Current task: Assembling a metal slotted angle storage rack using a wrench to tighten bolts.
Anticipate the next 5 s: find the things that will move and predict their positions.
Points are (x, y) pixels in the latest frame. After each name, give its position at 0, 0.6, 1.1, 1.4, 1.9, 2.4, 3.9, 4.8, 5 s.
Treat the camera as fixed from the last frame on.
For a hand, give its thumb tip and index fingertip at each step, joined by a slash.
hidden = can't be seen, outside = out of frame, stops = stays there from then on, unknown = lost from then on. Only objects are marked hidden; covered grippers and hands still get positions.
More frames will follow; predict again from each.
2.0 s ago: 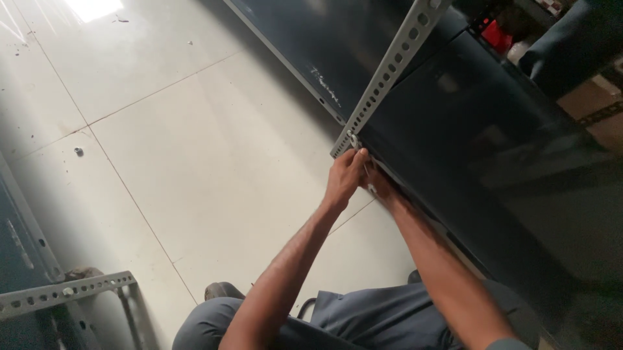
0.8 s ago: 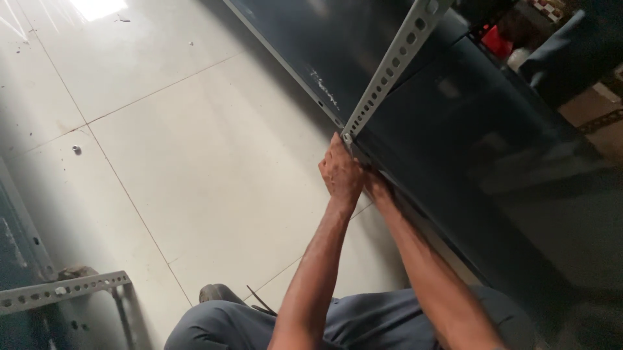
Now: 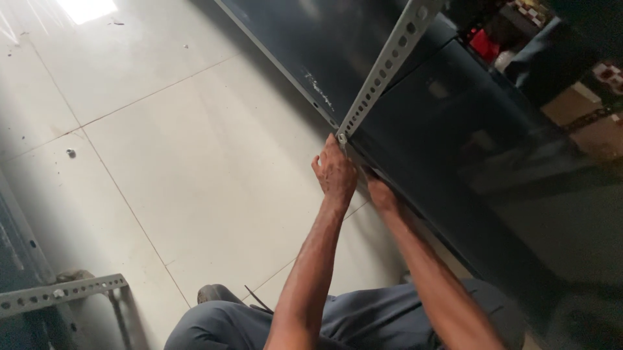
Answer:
offset ring spanner: hidden (380, 178) (378, 177) hidden hidden hidden (354, 195) (353, 168) (349, 167)
open-end spanner: (345, 151) (345, 150) (340, 150) (342, 151) (343, 150) (336, 153) (325, 138) stops
left hand: (347, 159)/(331, 134) (346, 158)/(330, 133) (343, 158)/(328, 133) (343, 157)/(329, 133) (341, 155)/(328, 132) (344, 158)/(331, 144) (339, 130)/(338, 131) stops
right hand: (364, 169)/(378, 159) (412, 184)/(400, 179) (416, 192)/(404, 178) (428, 196)/(411, 181) (428, 190)/(414, 179) (402, 176)/(392, 175) (378, 165)/(371, 163) (355, 156)/(353, 155) (357, 154)/(355, 154)

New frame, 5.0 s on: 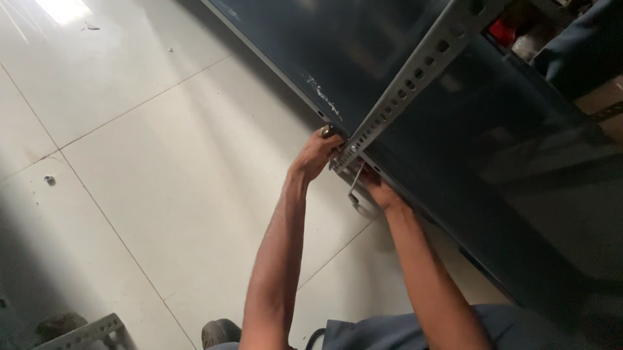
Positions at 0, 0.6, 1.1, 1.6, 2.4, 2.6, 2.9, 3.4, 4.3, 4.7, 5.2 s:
offset ring spanner: (358, 175) (361, 171) (366, 182) (368, 175) (347, 196) (332, 206) (322, 184) (321, 176) (323, 174) (327, 172) (326, 166)
open-end spanner: (329, 148) (333, 147) (330, 148) (328, 152) (334, 151) (318, 153) (326, 169) (333, 180) (347, 203) (343, 204) (341, 204)
left hand: (344, 139)/(340, 141) (340, 136)/(341, 139) (340, 134)/(344, 132) (341, 136)/(347, 133) (344, 136)/(350, 135) (329, 135)/(334, 131) (331, 146)/(332, 154) (335, 144)/(342, 151) (348, 136)/(353, 140) (346, 135)/(352, 136) (338, 133)/(342, 137)
right hand: (366, 161)/(364, 160) (360, 163)/(361, 159) (375, 147)/(366, 156) (375, 153)/(365, 157) (370, 165)/(364, 158) (347, 173)/(346, 168) (337, 160)/(340, 157) (344, 163)/(336, 162) (347, 201)/(346, 204) (344, 204)/(343, 203) (340, 206)/(342, 203)

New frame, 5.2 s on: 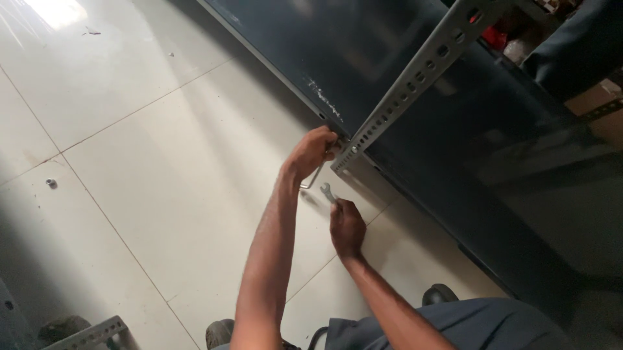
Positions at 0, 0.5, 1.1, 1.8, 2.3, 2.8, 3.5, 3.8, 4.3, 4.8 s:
offset ring spanner: (320, 166) (325, 164) (321, 160) (321, 157) (325, 157) (323, 153) (319, 157) (320, 156) (320, 152) (315, 152)
open-end spanner: (335, 201) (317, 215) (317, 215) (317, 215) (317, 215) (317, 215) (317, 215) (317, 215) (321, 214) (371, 179)
left hand: (331, 134)/(336, 138) (330, 131)/(338, 132) (328, 112)/(347, 131) (324, 107)/(353, 125) (330, 110)/(350, 130) (335, 115)/(346, 131) (339, 119)/(339, 146) (336, 117)/(340, 143) (336, 115)/(339, 132) (330, 115)/(332, 128)
right hand: (334, 205)/(336, 203) (319, 176)/(321, 175) (306, 170)/(302, 169) (305, 175)/(302, 174) (305, 172)/(302, 170) (309, 153)/(307, 146) (304, 162)/(297, 168) (310, 165)/(310, 166) (321, 216)/(324, 211) (371, 168)/(372, 166)

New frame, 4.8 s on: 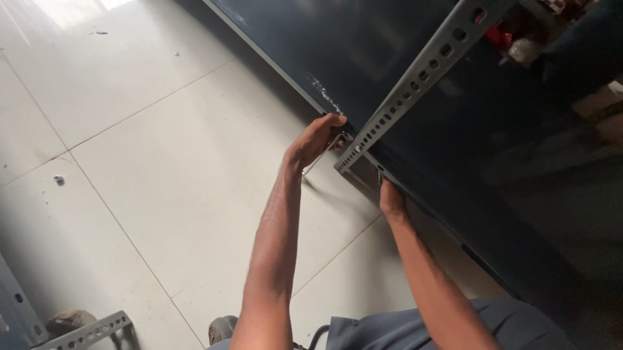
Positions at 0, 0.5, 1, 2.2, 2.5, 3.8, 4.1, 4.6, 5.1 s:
offset ring spanner: (324, 153) (322, 152) (322, 152) (330, 147) (326, 146) (312, 127) hidden hidden hidden
open-end spanner: (381, 181) hidden hidden (359, 166) (357, 162) (353, 161) (339, 172) (340, 172) (340, 178)
left hand: (340, 116)/(342, 129) (337, 113)/(340, 128) (338, 114)/(338, 127) (338, 114)/(340, 133) (328, 145)/(329, 145) (326, 126)/(327, 122) (336, 125)/(338, 108) (343, 126)/(347, 112) (344, 135)/(342, 115)
right hand: (380, 169)/(381, 167) (383, 159)/(385, 151) (383, 149)/(375, 144) (365, 153)/(363, 151) (364, 153)/(362, 150) (368, 153)/(364, 157) (363, 161)/(358, 151) (358, 160)/(352, 158) (368, 163)/(355, 160)

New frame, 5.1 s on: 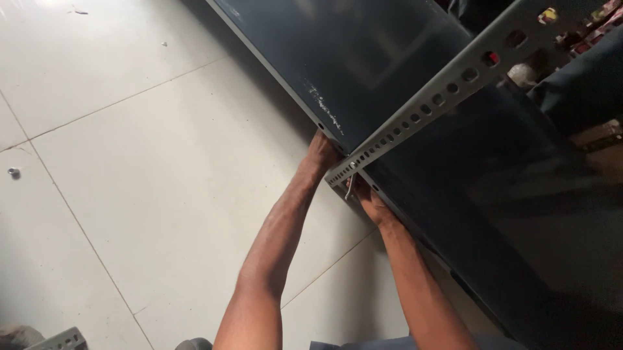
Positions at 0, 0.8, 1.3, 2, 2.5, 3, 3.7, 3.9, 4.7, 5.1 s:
offset ring spanner: hidden (314, 178) (329, 176) (330, 178) (333, 179) (336, 179) stops
open-end spanner: (350, 186) (346, 184) (357, 174) (349, 186) (349, 187) (358, 187) (367, 194) (365, 195) (359, 201) (366, 195)
left hand: (350, 142)/(351, 122) (321, 147)/(324, 141) (337, 149)/(335, 151) (337, 153)/(337, 149) (340, 153)/(339, 151) (343, 155)/(343, 152) (345, 153)/(346, 150) (345, 152)/(344, 152) (348, 156)/(349, 155) (348, 156)/(349, 154)
right hand: (373, 173)/(360, 168) (355, 176)/(352, 167) (385, 169)/(373, 164) (370, 169)/(367, 165) (375, 171)/(370, 167) (380, 176)/(371, 173) (368, 179)/(361, 184) (377, 188)/(375, 183) (366, 178)/(360, 178) (364, 195)/(364, 193)

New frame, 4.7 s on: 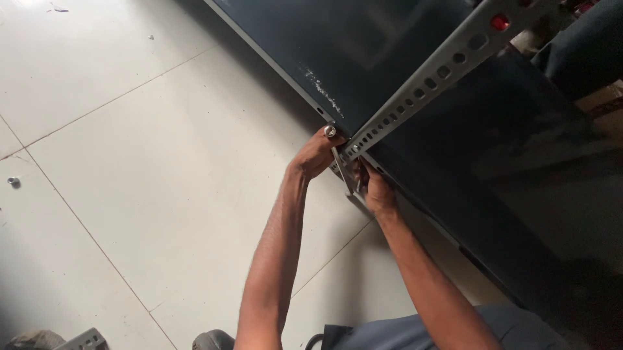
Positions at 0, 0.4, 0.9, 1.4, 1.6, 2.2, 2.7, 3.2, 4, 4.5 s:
offset ring spanner: (340, 164) (339, 162) (333, 166) (379, 175) (365, 168) (320, 143) (275, 120) (308, 157) (309, 164) (297, 147)
left hand: (345, 135)/(346, 134) (345, 135)/(346, 133) (342, 143)/(350, 125) (344, 136)/(352, 131) (345, 135)/(350, 132) (335, 130)/(341, 119) (273, 108)/(277, 105) (332, 131)/(323, 144) (332, 133)/(326, 143) (317, 126)/(319, 134)
right hand: (364, 157)/(359, 157) (363, 174)/(363, 172) (336, 186)/(329, 185) (380, 186)/(376, 191) (380, 173)/(383, 169) (405, 161)/(387, 161) (399, 153)/(378, 149) (382, 150)/(370, 144) (370, 148)/(364, 147) (347, 180)/(350, 166)

